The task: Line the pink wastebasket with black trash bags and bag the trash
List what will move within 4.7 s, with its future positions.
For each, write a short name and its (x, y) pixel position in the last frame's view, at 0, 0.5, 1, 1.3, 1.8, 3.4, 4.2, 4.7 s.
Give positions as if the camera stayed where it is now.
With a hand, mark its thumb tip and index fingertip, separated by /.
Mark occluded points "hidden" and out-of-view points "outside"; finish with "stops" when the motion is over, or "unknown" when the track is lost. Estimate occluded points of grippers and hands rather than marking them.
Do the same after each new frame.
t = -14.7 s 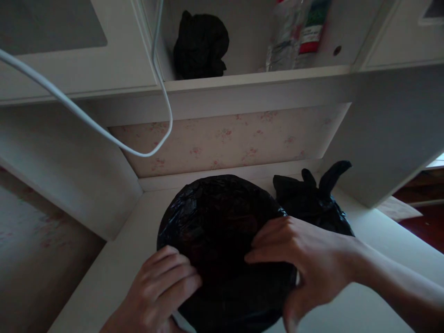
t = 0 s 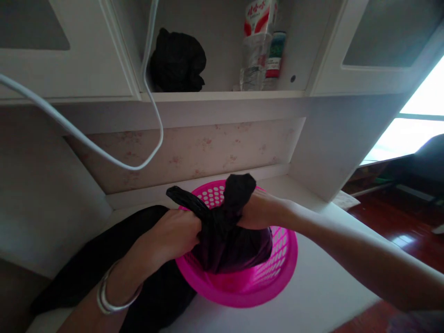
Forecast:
black bag filled with trash: (229, 236) (235, 247) (238, 252) (232, 252) (232, 239) (230, 230) (221, 243) (234, 252)
right hand: (229, 220)/(227, 219) (241, 223)/(223, 224) (242, 237)/(229, 231) (231, 228)/(230, 228) (245, 219)/(243, 217) (278, 293)/(258, 315) (291, 202)/(270, 211) (288, 317)/(245, 301)

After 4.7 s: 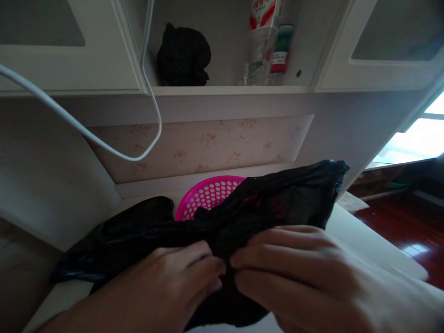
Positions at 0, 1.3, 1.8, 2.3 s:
black bag filled with trash: (225, 236) hidden (238, 244) (239, 240)

